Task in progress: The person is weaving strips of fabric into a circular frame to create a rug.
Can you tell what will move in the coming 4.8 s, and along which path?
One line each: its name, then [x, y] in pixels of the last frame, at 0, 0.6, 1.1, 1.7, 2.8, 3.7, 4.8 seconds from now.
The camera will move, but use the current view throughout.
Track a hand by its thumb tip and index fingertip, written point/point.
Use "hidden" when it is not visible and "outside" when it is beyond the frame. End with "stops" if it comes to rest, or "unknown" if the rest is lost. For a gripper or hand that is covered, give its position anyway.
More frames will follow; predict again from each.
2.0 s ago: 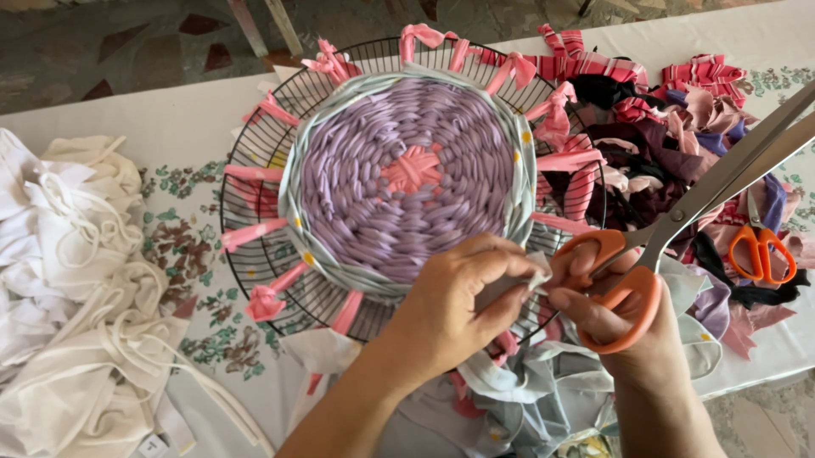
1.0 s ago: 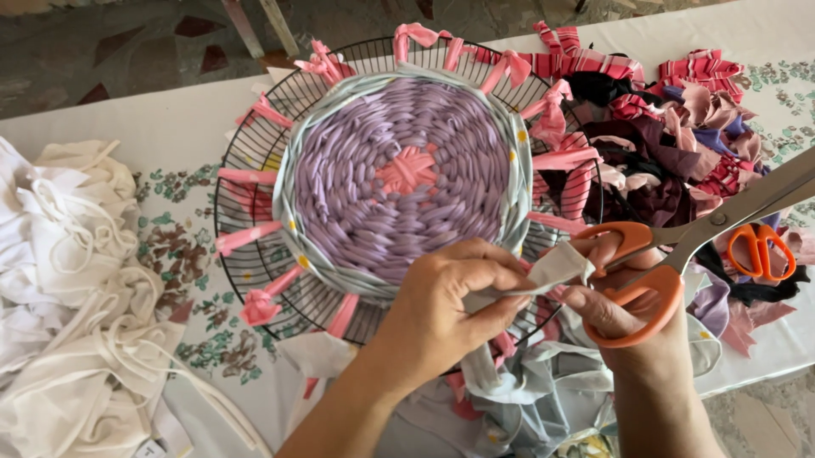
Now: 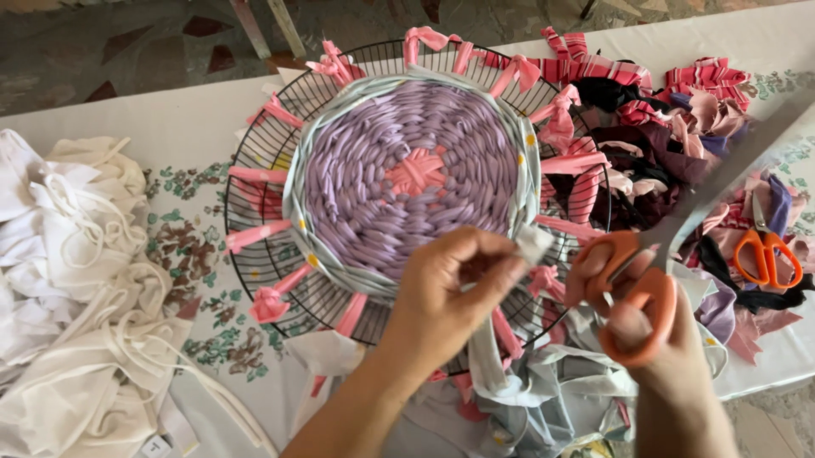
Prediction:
large orange-handled scissors: [665, 235] [575, 321] [572, 317] [573, 318] [608, 329] [584, 283] [561, 214]
long pale grey dotted fabric strip: [486, 350] [476, 356] [472, 357] [473, 357] [470, 357] [466, 375] [466, 375]
pale grey fabric strip tail of the weave: hidden hidden hidden hidden hidden [436, 291] [474, 273]
left hand: [524, 274]/[522, 270] [516, 277]/[515, 275] [514, 280]/[510, 279] [506, 274]/[502, 276] [497, 269]/[499, 267] [406, 302]/[408, 293] [476, 293]/[478, 251]
right hand: [605, 311]/[597, 283] [604, 406]/[586, 325] [592, 411]/[584, 356] [602, 374]/[604, 384] [623, 396]/[599, 338] [562, 365]/[567, 335] [525, 295]/[525, 275]

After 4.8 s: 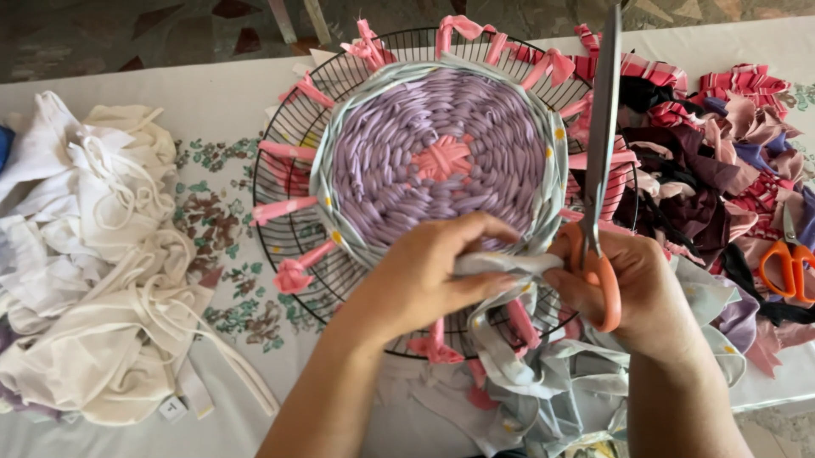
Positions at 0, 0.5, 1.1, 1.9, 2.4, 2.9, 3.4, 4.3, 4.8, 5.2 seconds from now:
large orange-handled scissors: [595, 210] [608, 201] [622, 231] [679, 198] [690, 201] [723, 203] [736, 203] [711, 206] [590, 319] [575, 320]
pale grey fabric strip tail of the weave: [503, 263] [479, 237] [516, 260] [547, 266] [535, 293] [545, 289] [550, 277] [534, 266] [502, 216] [530, 230]
left hand: [506, 281]/[511, 240] [431, 218]/[447, 185] [507, 257]/[502, 237] [550, 286]/[547, 236] [554, 291]/[545, 274] [545, 276]/[532, 287] [566, 313]/[546, 285] [565, 287]/[562, 257] [495, 226]/[495, 219] [518, 243]/[518, 239]
right hand: [552, 288]/[554, 269] [555, 268]/[553, 248] [531, 311]/[539, 292] [576, 285]/[569, 251] [580, 269]/[577, 252] [607, 267]/[596, 250] [615, 266]/[605, 247] [582, 269]/[593, 259] [589, 402]/[566, 317] [579, 411]/[569, 365]

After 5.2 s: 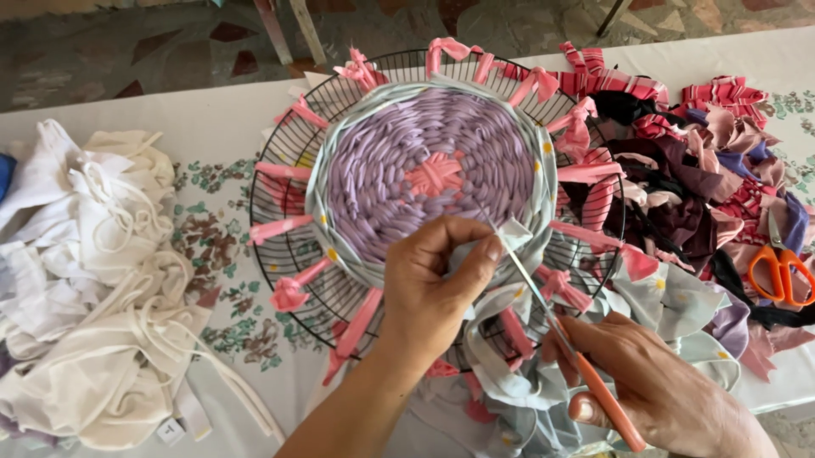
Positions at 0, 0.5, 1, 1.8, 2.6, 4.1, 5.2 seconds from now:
large orange-handled scissors: [554, 324] [568, 313] [569, 314] [690, 202] [670, 208] stops
long pale grey dotted fabric strip: [484, 359] [484, 359] [484, 359] [484, 359] [484, 329] [434, 358] [463, 366]
pale grey fabric strip tail of the weave: [507, 239] [516, 249] [515, 250] [468, 232] [446, 266] [479, 269] [479, 257]
left hand: [496, 252]/[496, 249] [511, 258]/[509, 254] [506, 254]/[506, 252] [458, 230]/[481, 214] [495, 261]/[495, 255] [428, 216]/[420, 207] [458, 229]/[461, 213]
right hand: [564, 414]/[556, 371] [571, 397]/[582, 380] [572, 388]/[595, 378] [686, 235]/[709, 245] [532, 274]/[525, 258] [495, 257]/[489, 242] [483, 230]/[485, 213]

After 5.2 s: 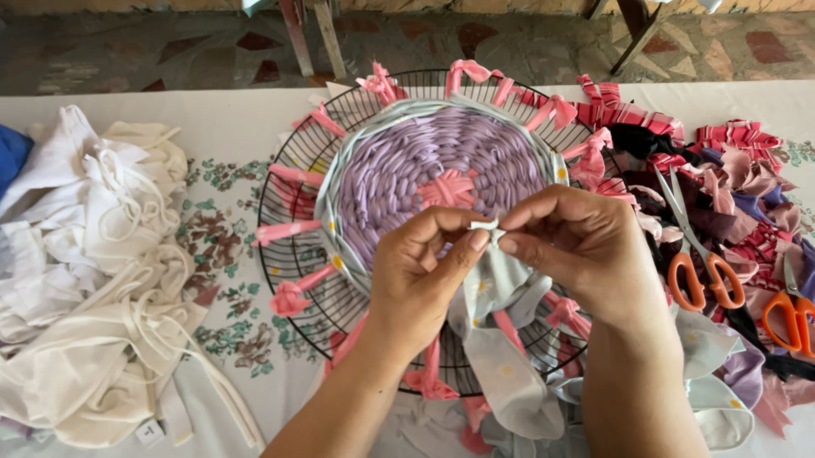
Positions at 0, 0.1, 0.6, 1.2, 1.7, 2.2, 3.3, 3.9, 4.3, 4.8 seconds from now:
pale grey fabric strip tail of the weave: [503, 274] [503, 273] [510, 276] [513, 277] [507, 283] [509, 283] [494, 264] [479, 252] [475, 263] [488, 266]
left hand: [485, 244]/[489, 229] [485, 245]/[488, 231] [493, 249]/[488, 232] [495, 254]/[491, 243] [481, 255]/[473, 237] [502, 263]/[490, 247] [473, 246]/[469, 234] [484, 257]/[478, 211] [457, 226]/[453, 233] [477, 267]/[474, 257]
right hand: [507, 248]/[511, 232] [507, 248]/[512, 235] [509, 247]/[508, 242] [518, 242]/[513, 248] [503, 267]/[501, 258] [514, 255]/[505, 240] [508, 256]/[503, 237] [522, 251]/[508, 240] [517, 258]/[504, 244] [526, 265]/[511, 243]

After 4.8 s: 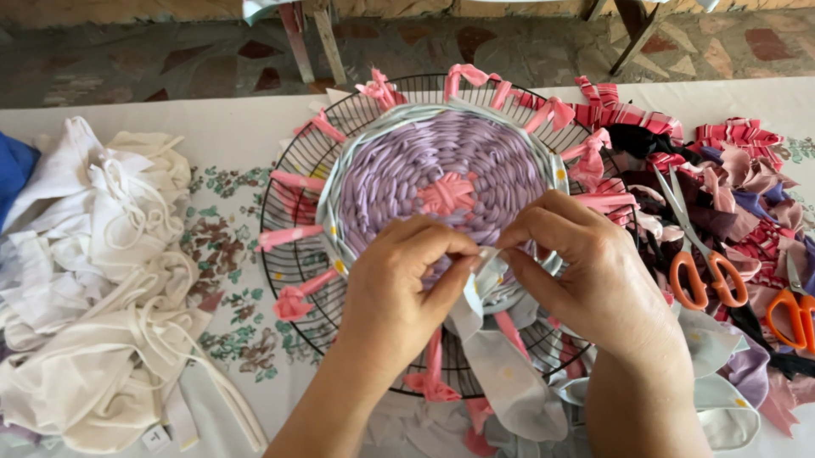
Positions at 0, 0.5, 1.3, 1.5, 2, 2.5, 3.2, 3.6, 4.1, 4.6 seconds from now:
long pale grey dotted fabric strip: [503, 366] [506, 356] [514, 344] [495, 348] [544, 296] [549, 265] [498, 268] [486, 276] [498, 284] [497, 280]
pale grey fabric strip tail of the weave: [484, 267] [461, 236] [454, 236] [412, 223] [299, 206] [459, 258] hidden hidden hidden hidden
left hand: [473, 269]/[469, 259] [445, 234]/[440, 233] [428, 247]/[440, 240] [381, 216]/[391, 202] [241, 174]/[270, 178] [460, 234]/[457, 217] [478, 253]/[482, 235] [467, 255]/[482, 245] [479, 259]/[478, 254] [482, 256]/[480, 254]
right hand: [521, 266]/[506, 244] [533, 258]/[523, 245] [522, 235]/[517, 224] [505, 296]/[509, 276] [662, 349]/[651, 333] [582, 239]/[577, 234] [502, 242]/[494, 241] [493, 260]/[491, 254] [501, 260]/[491, 264] [504, 255]/[499, 261]

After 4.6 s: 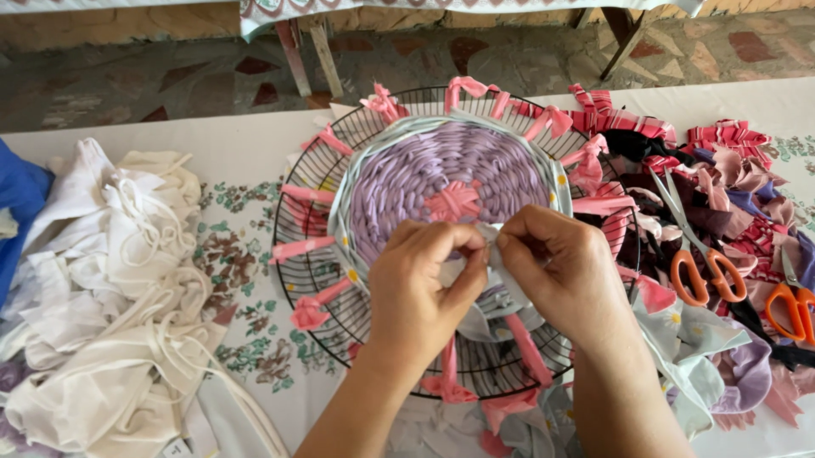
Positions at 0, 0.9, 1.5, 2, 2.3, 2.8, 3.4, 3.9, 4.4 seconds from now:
long pale grey dotted fabric strip: [499, 274] [489, 252] [538, 305] [540, 306] [529, 287] [317, 263] [370, 220] [451, 243] [382, 235]
left hand: [484, 251]/[483, 249] [457, 238]/[456, 236] [504, 278]/[500, 242] [477, 247]/[481, 247] [467, 238]/[456, 236] [13, 314]/[31, 265] [488, 263]/[495, 243] [420, 239]/[407, 271] [282, 207]/[240, 180]
right hand: [505, 251]/[500, 256] [516, 252]/[511, 256] [529, 252]/[523, 262] [531, 258]/[523, 264] [536, 253]/[530, 253] [556, 238]/[551, 238] [543, 247]/[533, 256] [544, 250]/[539, 253] [519, 262]/[509, 271]

